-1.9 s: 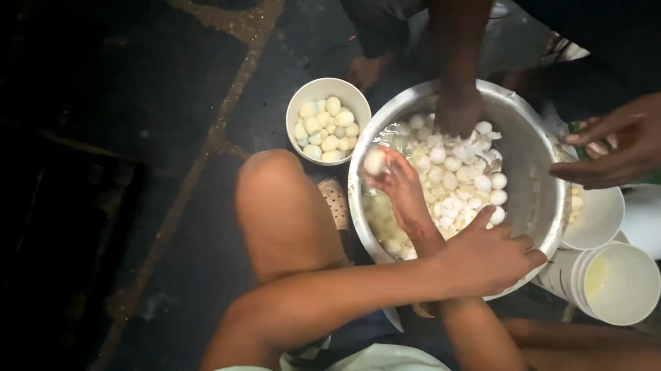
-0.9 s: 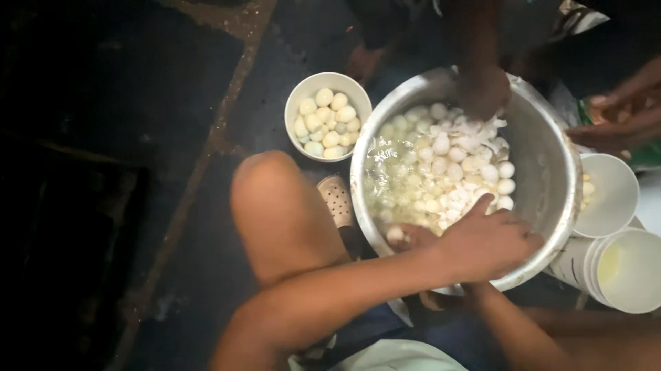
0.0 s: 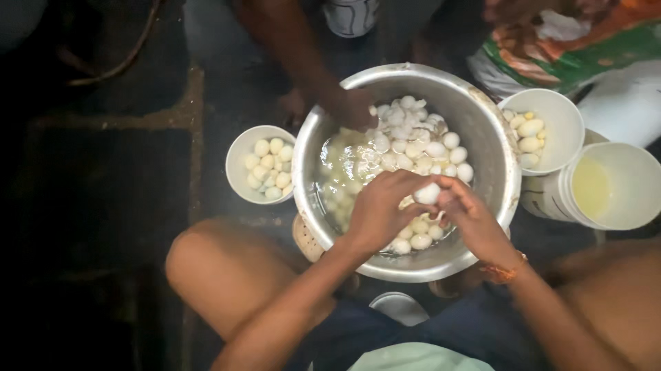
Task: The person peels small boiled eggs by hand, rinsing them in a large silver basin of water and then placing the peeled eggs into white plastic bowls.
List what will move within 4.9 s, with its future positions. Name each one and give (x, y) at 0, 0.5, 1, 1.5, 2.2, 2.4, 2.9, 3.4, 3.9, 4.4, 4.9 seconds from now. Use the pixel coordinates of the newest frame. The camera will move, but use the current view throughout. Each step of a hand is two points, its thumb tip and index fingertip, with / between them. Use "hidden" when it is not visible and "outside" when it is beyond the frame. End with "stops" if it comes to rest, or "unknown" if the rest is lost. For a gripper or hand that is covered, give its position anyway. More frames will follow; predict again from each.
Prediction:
small boiled egg: (427, 193) (430, 196) (431, 195) (418, 188) (427, 200) (423, 194) (374, 213) hidden hidden hidden hidden
left hand: (431, 210)/(432, 178) (433, 216)/(433, 179) (432, 220)/(433, 184) (429, 212)/(421, 169) (438, 222)/(433, 186) (430, 215)/(428, 183) (443, 223)/(445, 203) (426, 222)/(423, 200) (433, 232)/(432, 210) (429, 226)/(431, 205) (444, 224)/(449, 183)
right hand: (441, 195)/(428, 182) (434, 214)/(436, 182) (443, 208)/(440, 192) (455, 199)/(448, 194) (451, 205)/(446, 191) (471, 184)/(471, 178) (374, 195)/(367, 192) (327, 187)/(322, 189) (338, 184)/(334, 184) (403, 230)/(401, 226) (472, 190)/(450, 184)

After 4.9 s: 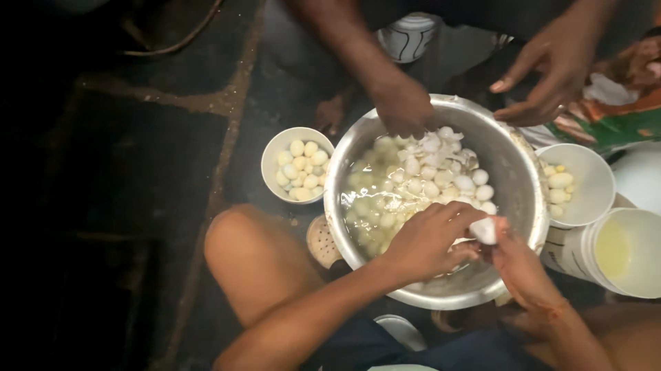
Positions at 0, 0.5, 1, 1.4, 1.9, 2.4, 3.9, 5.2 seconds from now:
small boiled egg: (483, 230) (466, 226) (464, 230) (461, 226) (465, 221) (463, 222) (446, 217) (463, 221)
left hand: (474, 257)/(485, 218) (459, 241)/(468, 211) (460, 246)/(463, 213) (460, 245)/(468, 206) (461, 238)/(477, 200) (464, 241)/(464, 205) (463, 242)/(461, 205) (460, 240)/(468, 203)
right hand: (498, 227)/(475, 218) (470, 233)/(460, 215) (469, 232)/(453, 222) (469, 233)/(457, 217) (461, 238)/(475, 208) (472, 234)/(471, 211) (479, 226)/(474, 219) (477, 221)/(473, 209)

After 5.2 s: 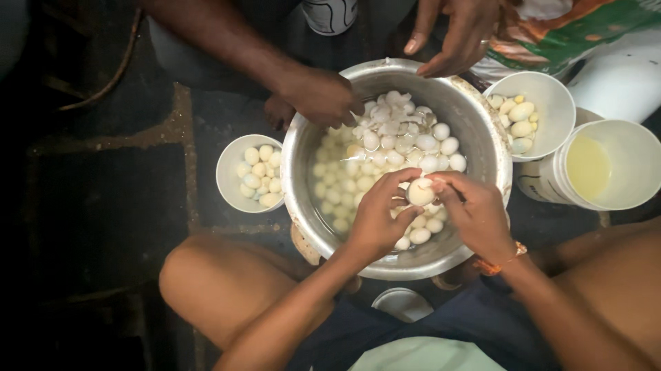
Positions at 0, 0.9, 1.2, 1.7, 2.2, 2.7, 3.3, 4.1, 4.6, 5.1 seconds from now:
small boiled egg: (420, 192) (415, 191) (411, 188) (405, 182) (406, 196) (404, 194) (412, 193) (411, 187) (420, 192) (421, 200)
left hand: (421, 211)/(420, 172) (419, 210)/(418, 174) (421, 209)/(414, 173) (413, 200)/(409, 167) (424, 211)/(411, 182) (419, 208)/(410, 181) (423, 208)/(412, 181) (416, 204)/(405, 174) (418, 206)/(407, 178) (424, 221)/(421, 185)
right hand: (434, 188)/(430, 176) (435, 197)/(428, 176) (436, 198)/(431, 181) (438, 197)/(437, 163) (434, 205)/(426, 184) (425, 206)/(422, 182) (422, 206)/(423, 181) (430, 203)/(429, 176) (424, 212)/(425, 174) (433, 214)/(427, 182)

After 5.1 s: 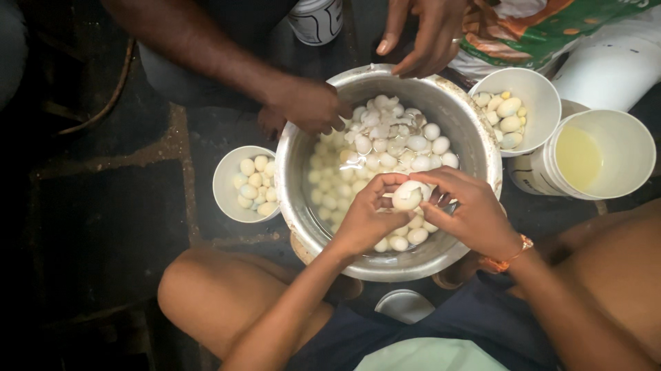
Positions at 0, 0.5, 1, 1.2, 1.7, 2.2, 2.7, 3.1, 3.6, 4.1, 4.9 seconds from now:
small boiled egg: (409, 195) (395, 193) (367, 214) (360, 219) (325, 205) (283, 189) hidden hidden hidden hidden hidden
small boiled egg: hidden hidden hidden hidden hidden hidden hidden hidden (388, 249) (374, 246) (403, 231)
left hand: (413, 216)/(408, 181) (404, 211)/(400, 175) (432, 236)/(432, 194) (440, 242)/(442, 201) (442, 241)/(444, 205) (457, 248)/(462, 218) (455, 249)/(461, 223) (455, 251)/(463, 226) (448, 239)/(455, 222) (449, 243)/(454, 221) (387, 220)/(386, 197)
right hand: (420, 208)/(412, 177) (428, 188)/(434, 162) (386, 241)/(376, 221) (352, 223)/(352, 216) (352, 228)/(350, 220) (298, 179)/(288, 178) (342, 207)/(336, 193) (349, 230)/(337, 218) (365, 247)/(358, 240) (370, 246)/(372, 238) (409, 198)/(398, 193)

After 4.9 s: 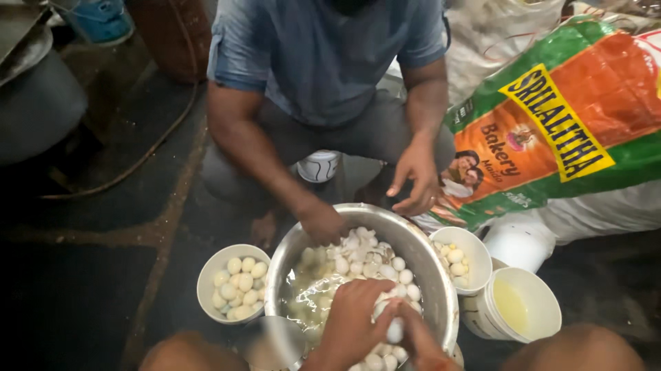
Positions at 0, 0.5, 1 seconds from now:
small boiled egg: (393, 329) (382, 301) (390, 298)

